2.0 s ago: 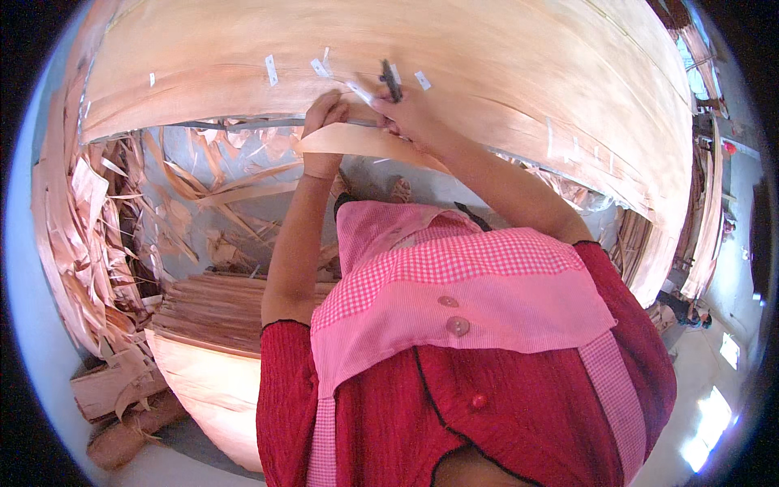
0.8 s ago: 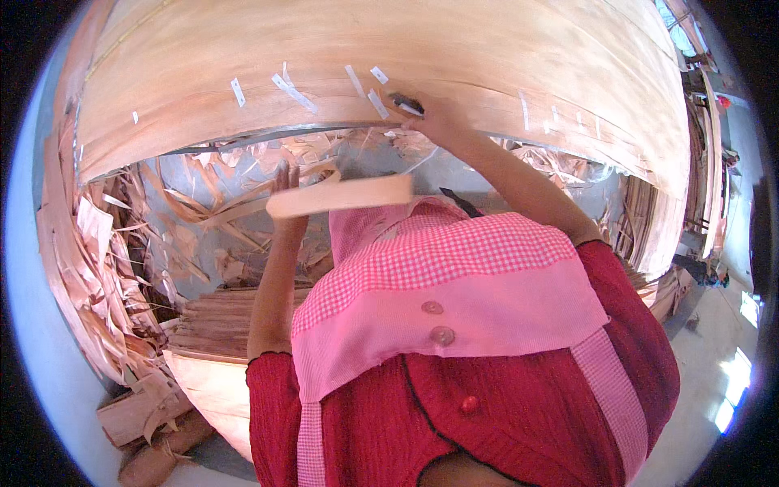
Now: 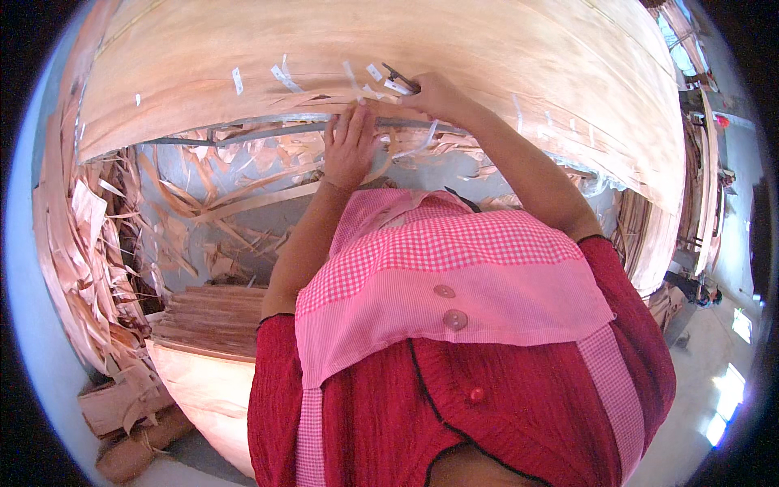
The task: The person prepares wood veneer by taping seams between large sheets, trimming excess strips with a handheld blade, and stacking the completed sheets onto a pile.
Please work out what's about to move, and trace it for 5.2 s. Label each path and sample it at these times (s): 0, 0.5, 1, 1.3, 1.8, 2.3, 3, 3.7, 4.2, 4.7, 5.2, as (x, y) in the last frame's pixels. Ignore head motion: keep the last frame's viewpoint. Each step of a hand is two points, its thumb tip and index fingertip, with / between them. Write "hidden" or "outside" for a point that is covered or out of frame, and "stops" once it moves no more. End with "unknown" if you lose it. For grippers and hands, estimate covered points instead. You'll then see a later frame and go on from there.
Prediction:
black handheld blade: (402, 80) (403, 94) (441, 106) (448, 111) (448, 119) (224, 169) (96, 144) (107, 208) (105, 176) (96, 172) (109, 45)
long bamboo stick: hidden hidden outside outside outside outside outside outside outside outside (221, 18)
short wide veneer strip: (371, 108) (352, 100) hidden hidden hidden hidden hidden hidden hidden hidden hidden
white tape piece: (397, 86) (408, 100) (428, 104) (427, 104) (450, 124) (237, 143) (83, 131) stops
left hand: (373, 136)/(374, 115) (364, 126)/(367, 114) (288, 204)/(289, 193) (400, 116)/(408, 96) (407, 133)/(412, 105) (199, 183)/(206, 173) (69, 236)/(72, 232) (71, 131)/(77, 117) (95, 112)/(103, 112) (120, 42)/(126, 28) unknown
right hand: (398, 102)/(411, 102) (396, 107)/(400, 90) (424, 119)/(428, 125) (427, 117)/(429, 128) (448, 122)/(454, 114) (214, 186)/(217, 183) (95, 141)/(94, 132) (105, 205)/(110, 202) (100, 168)/(109, 163) (95, 160)/(102, 157) (110, 36)/(121, 36)

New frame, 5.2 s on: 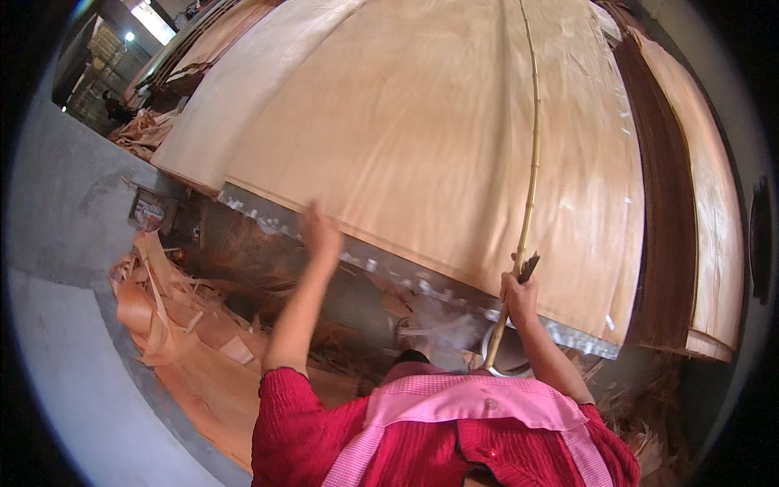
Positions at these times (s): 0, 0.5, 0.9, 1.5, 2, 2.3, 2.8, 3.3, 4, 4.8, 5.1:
black handheld blade: (527, 270) (410, 279) (400, 167) (486, 203) (428, 230) (476, 209) (671, 290) (719, 364) (724, 346) (706, 335) (703, 339)
large taped veneer sheet: (444, 134) (471, 112) (487, 117) (506, 122) (513, 144) (536, 132) (551, 132) (654, 196) (687, 226) (681, 233) (685, 233)
long bamboo stick: (536, 158) (446, 118) (427, 116) (395, 258) (335, 242) (430, 284) (585, 297) (667, 386) (688, 377) hidden hidden
left hand: (337, 220)/(315, 202) (251, 184)/(241, 187) (292, 140)/(292, 130) (398, 281)/(385, 266) (352, 259)/(339, 236) (492, 283)/(481, 253) (556, 338)/(549, 318) (622, 318)/(616, 309) (688, 291)/(687, 281) (651, 295)/(646, 294) (658, 290)/(654, 287)
right hand: (505, 275)/(514, 257) (400, 284)/(412, 275) (380, 162)/(383, 171) (466, 201)/(469, 205) (428, 244)/(427, 240) (468, 196)/(463, 204) (665, 283)/(662, 287) (719, 357)/(717, 358) (721, 344)/(719, 344) (705, 337)/(705, 335) (704, 338)/(704, 335)

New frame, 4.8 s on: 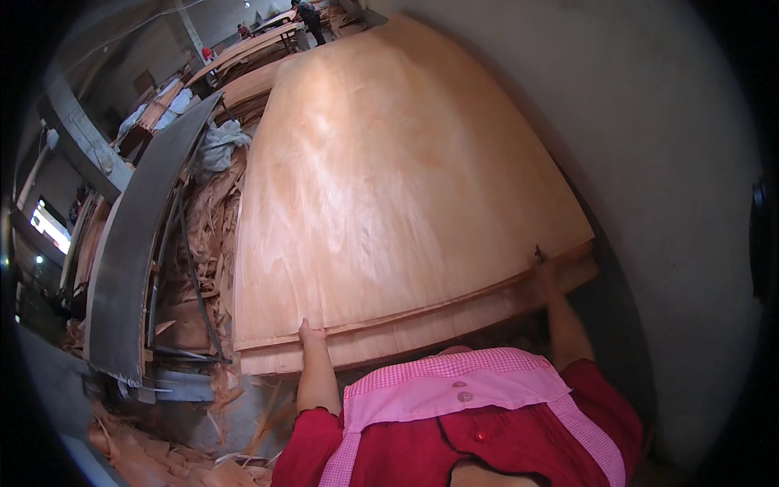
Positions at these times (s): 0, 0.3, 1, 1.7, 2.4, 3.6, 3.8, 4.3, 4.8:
black handheld blade: (538, 256) (542, 265) (545, 244) (546, 279) (545, 326) (487, 296) (480, 293) (332, 249) (269, 201)
large taped veneer sheet: (389, 183) (399, 174) (404, 216) (393, 200) (346, 207) stops
long bamboo stick: hidden hidden hidden hidden (482, 117) (435, 148) (435, 166) (419, 197) (419, 197)
long thin veneer sliver: hidden hidden hidden hidden (234, 223) (227, 230) (222, 256) (191, 225) (159, 208)
left hand: (301, 317)/(308, 317) (300, 306)/(308, 302) (321, 322)/(329, 321) (404, 324)/(400, 301) (354, 342)/(351, 321) (234, 259)/(234, 258) (219, 300)/(221, 302) (212, 249)/(216, 249) (171, 249)/(174, 243)
right hand: (534, 263)/(539, 256) (537, 264)/(542, 256) (544, 244)/(550, 236) (613, 240)/(616, 238) (534, 325)/(537, 325) (475, 298)/(487, 292) (469, 296)/(476, 292) (328, 257)/(329, 242) (263, 208)/(265, 206)

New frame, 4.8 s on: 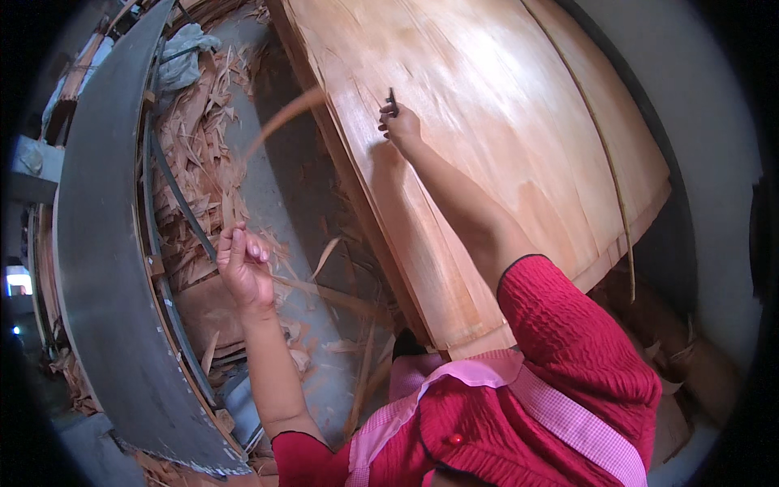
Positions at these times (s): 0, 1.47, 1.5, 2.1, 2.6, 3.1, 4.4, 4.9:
black handheld blade: (392, 105) (560, 308) (542, 319) (223, 425) (165, 436) (126, 443) (112, 418) (120, 421)
large pale veneer sheet: hidden hidden hidden hidden (83, 339) (83, 339) (83, 339) (106, 364)
long bamboo stick: (601, 134) (517, 149) (491, 158) (141, 316) (115, 352) (93, 378) (89, 366) (100, 366)
left hand: (240, 235)/(238, 217) (416, 452)/(417, 449) (409, 458)/(411, 455) outside outside outside (117, 449)/(116, 447) (101, 412)/(100, 410)
right hand: (381, 115)/(380, 111) (545, 311)/(546, 317) (525, 322)/(526, 327) (210, 425)/(220, 427) (160, 436)/(166, 437) (127, 445)/(131, 446) (112, 421)/(115, 423) (120, 423)/(121, 422)

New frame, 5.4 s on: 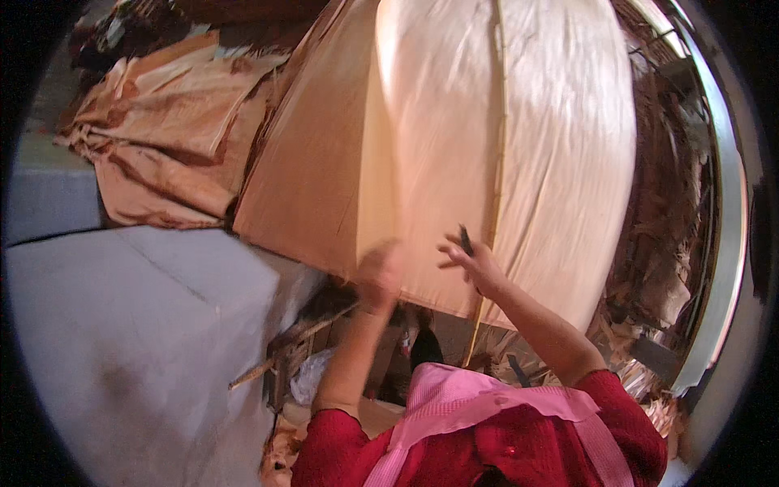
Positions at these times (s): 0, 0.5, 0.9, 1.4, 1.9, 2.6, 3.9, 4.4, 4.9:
black handheld blade: (467, 246) (568, 257) (556, 285) (642, 316) (684, 390) (701, 397) (682, 394) (702, 381) (692, 389)
large pale veneer sheet: (493, 152) (528, 149) (556, 147) (591, 141) (650, 208) (706, 245) (699, 267) (700, 267) (704, 273)
long bamboo stick: (502, 164) (446, 311) (404, 303) (551, 293) (630, 363) (665, 388) (661, 365) (665, 364) (669, 363)
left hand: (392, 255)/(395, 244) (469, 332)/(444, 326) (462, 339)/(455, 343) (603, 384)/(595, 372) (611, 365)/(607, 352) (699, 373)/(697, 365) (676, 370)/(672, 366) stops
right hand: (450, 248)/(447, 241) (560, 258)/(557, 261) (556, 290)/(552, 295) (636, 314)/(629, 322) (688, 384)/(686, 379) (704, 393)/(702, 391) (686, 390)/(686, 387) (703, 379)/(703, 378) (695, 388)/(695, 382)

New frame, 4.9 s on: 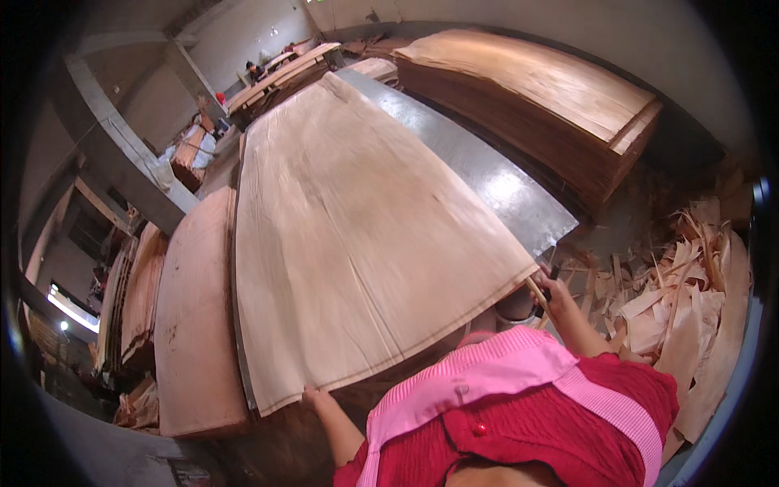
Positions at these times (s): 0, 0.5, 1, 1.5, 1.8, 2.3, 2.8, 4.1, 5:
black handheld blade: (550, 280) (553, 253) (557, 239) (573, 234) (557, 218) (554, 217) (555, 211) (490, 239) (529, 221)
large pale veneer sheet: (359, 231) (365, 223) (375, 229) (389, 226) (384, 224) (363, 218) (359, 243) (374, 243) (374, 243)
long bamboo stick: (537, 292) (537, 267) (487, 176) (428, 96) (420, 97) (428, 99) (424, 115) (417, 186) (424, 199)
left hand: (309, 378)/(310, 379) (309, 374)/(307, 377) (293, 383)/(290, 388) (304, 377)/(302, 382) (312, 365)/(312, 371) (294, 372)/(295, 376) (307, 370)/(311, 370) unknown
right hand: (540, 275)/(540, 265) (544, 248)/(542, 246) (549, 231)/(548, 238) (563, 236)/(564, 237) (548, 223)/(553, 219) (542, 220)/(546, 224) (542, 215)/(545, 220) (489, 245)/(492, 248) (523, 221)/(527, 217)

